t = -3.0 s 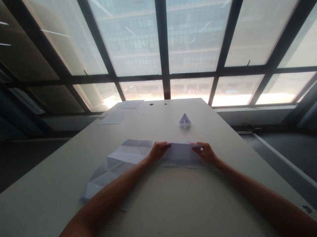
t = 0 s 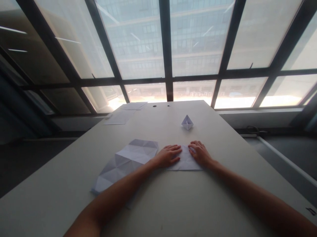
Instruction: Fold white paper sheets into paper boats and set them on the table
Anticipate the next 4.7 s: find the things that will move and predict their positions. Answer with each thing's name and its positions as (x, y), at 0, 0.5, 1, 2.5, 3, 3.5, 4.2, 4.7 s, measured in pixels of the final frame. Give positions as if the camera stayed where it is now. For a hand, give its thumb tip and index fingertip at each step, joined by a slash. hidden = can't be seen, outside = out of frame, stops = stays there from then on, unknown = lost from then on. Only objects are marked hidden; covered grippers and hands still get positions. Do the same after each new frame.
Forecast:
left hand: (179, 159)/(183, 150) (178, 154)/(180, 154) (179, 161)/(184, 151) (178, 152)/(180, 152) (178, 151)/(179, 152) (176, 145)/(176, 142) (181, 160)/(184, 148) (175, 152)/(178, 144)
right hand: (190, 149)/(188, 147) (188, 154)/(186, 147) (188, 152)/(184, 146) (187, 153)/(184, 152) (188, 151)/(185, 152) (189, 148)/(187, 144) (186, 154)/(182, 145) (184, 156)/(185, 146)

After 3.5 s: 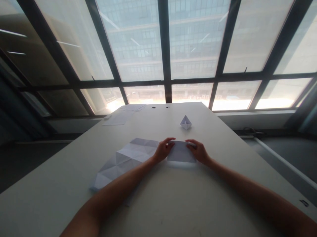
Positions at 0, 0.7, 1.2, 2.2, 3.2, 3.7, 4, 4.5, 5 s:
left hand: (175, 143)/(175, 140) (180, 158)/(183, 146) (174, 150)/(177, 143) (179, 164)/(185, 150) (180, 163)/(185, 149) (179, 161)/(184, 153) (179, 161)/(184, 155) (179, 158)/(182, 155) (179, 157)/(184, 152)
right hand: (188, 145)/(185, 142) (185, 151)/(181, 144) (183, 154)/(184, 145) (185, 152)/(186, 143) (184, 154)/(181, 145) (185, 152)/(184, 144) stops

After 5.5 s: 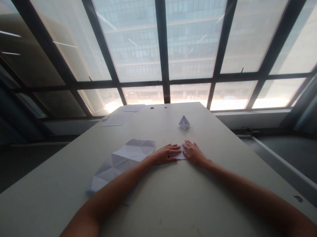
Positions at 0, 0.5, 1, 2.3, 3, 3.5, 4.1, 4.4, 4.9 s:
left hand: (177, 161)/(183, 151) (175, 151)/(179, 144) (172, 145)/(174, 134) (176, 155)/(179, 147) (177, 160)/(183, 149) (178, 161)/(182, 150) (177, 158)/(181, 148) (177, 159)/(182, 149) (177, 158)/(179, 146)
right hand: (183, 151)/(182, 144) (182, 155)/(177, 152) (186, 143)/(189, 150) (189, 150)/(183, 143) (180, 155)/(179, 145) (185, 149)/(186, 142) (186, 150)/(185, 143) (187, 149)/(185, 143) (188, 148)/(184, 141)

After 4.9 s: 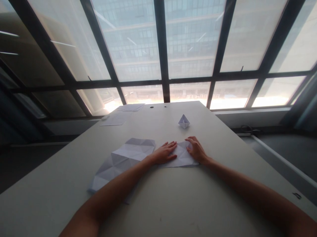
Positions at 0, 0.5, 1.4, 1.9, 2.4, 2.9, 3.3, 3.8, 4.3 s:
left hand: (177, 157)/(179, 145) (177, 157)/(179, 143) (178, 160)/(184, 150) (178, 156)/(179, 145) (179, 157)/(181, 147) (178, 158)/(182, 149) (178, 160)/(183, 151) stops
right hand: (188, 147)/(184, 140) (183, 150)/(178, 144) (183, 150)/(183, 150) (178, 158)/(176, 146) (182, 149)/(183, 143) (187, 149)/(185, 143) (188, 144)/(183, 142) (182, 152)/(180, 143) (188, 147)/(185, 141)

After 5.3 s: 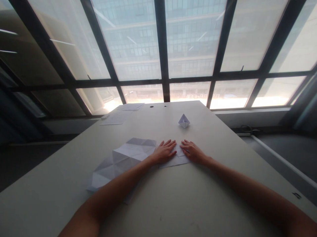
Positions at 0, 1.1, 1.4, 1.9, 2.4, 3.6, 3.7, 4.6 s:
left hand: (177, 152)/(178, 143) (176, 153)/(178, 144) (175, 151)/(176, 143) (172, 146)/(170, 138) (171, 146)/(172, 132) (177, 151)/(180, 147) (179, 153)/(180, 145) (177, 155)/(182, 148)
right hand: (184, 151)/(179, 146) (180, 155)/(174, 151) (181, 155)/(174, 148) (182, 153)/(177, 149) (182, 152)/(178, 150) (182, 152)/(179, 154) (181, 155)/(177, 156) (180, 152)/(181, 143)

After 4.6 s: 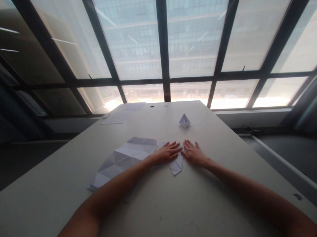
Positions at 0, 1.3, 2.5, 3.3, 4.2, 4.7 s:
left hand: (178, 155)/(183, 148) (171, 146)/(173, 141) (176, 156)/(183, 149) (176, 153)/(181, 147) (178, 160)/(180, 144) (177, 153)/(179, 144)
right hand: (181, 152)/(182, 142) (181, 153)/(180, 143) (180, 161)/(178, 144) (180, 155)/(178, 144) (178, 167)/(177, 146) (180, 156)/(177, 149)

